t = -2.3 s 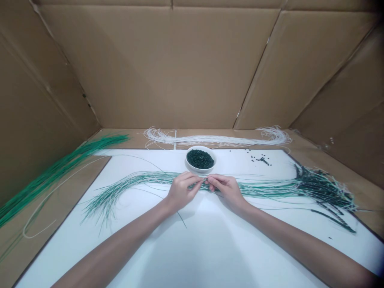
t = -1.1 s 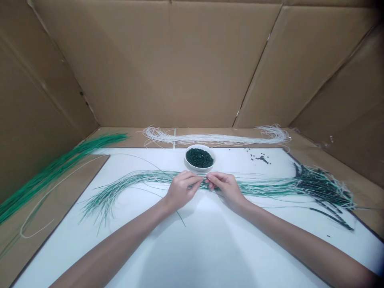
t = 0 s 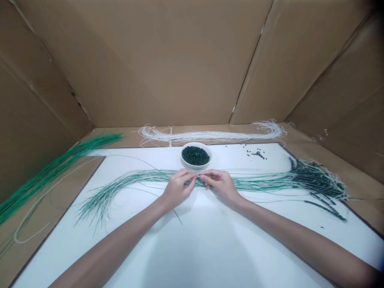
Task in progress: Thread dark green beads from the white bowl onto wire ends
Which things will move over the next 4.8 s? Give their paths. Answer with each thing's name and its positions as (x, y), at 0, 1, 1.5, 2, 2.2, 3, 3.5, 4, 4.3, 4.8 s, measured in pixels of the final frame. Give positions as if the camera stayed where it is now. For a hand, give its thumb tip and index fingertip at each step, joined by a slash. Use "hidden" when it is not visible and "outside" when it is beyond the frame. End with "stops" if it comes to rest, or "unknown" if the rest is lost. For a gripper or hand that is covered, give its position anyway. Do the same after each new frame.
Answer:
long thin pale green wire: (93, 159) (95, 159) (99, 159) (101, 159) (102, 158) (103, 158) (101, 158) (96, 156) stops
left hand: (196, 178)/(202, 176) (198, 179)/(202, 177) (194, 179)/(196, 178) (195, 177)/(196, 178) (197, 177)/(197, 179) (195, 177)/(196, 178) (196, 178)/(198, 179) (188, 156)/(190, 157) (188, 158)/(190, 158) (191, 159)/(192, 159)
right hand: (201, 177)/(199, 176) (202, 179)/(201, 177) (203, 177)/(201, 177) (204, 177)/(202, 177) (203, 177)/(201, 176) (205, 176)/(202, 173) (203, 177)/(201, 177) (200, 154)/(194, 152) stops

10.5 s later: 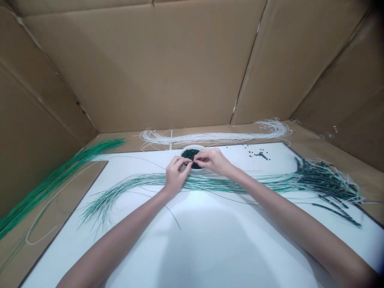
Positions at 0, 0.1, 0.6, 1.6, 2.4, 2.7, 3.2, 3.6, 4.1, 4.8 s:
right hand: (196, 161)/(194, 165) (197, 161)/(195, 165) (196, 160)/(193, 162) (195, 162)/(191, 162) (197, 161)/(194, 162) (197, 159)/(194, 160) (196, 160)/(192, 160) (197, 157)/(191, 155) (198, 161)/(196, 158) (198, 161)/(196, 158)

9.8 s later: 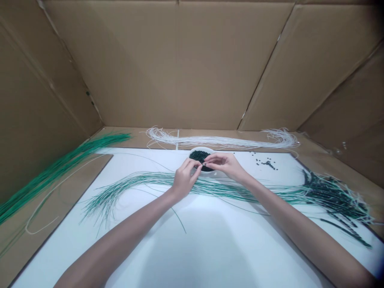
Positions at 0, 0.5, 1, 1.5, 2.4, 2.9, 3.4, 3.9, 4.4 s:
left hand: (200, 167)/(202, 167) (201, 168)/(202, 167) (201, 167)/(202, 167) (200, 168)/(202, 167) (202, 169)/(204, 164) (201, 168)/(199, 163) (199, 165)/(201, 164) (194, 162)/(196, 162) (196, 162)/(198, 162)

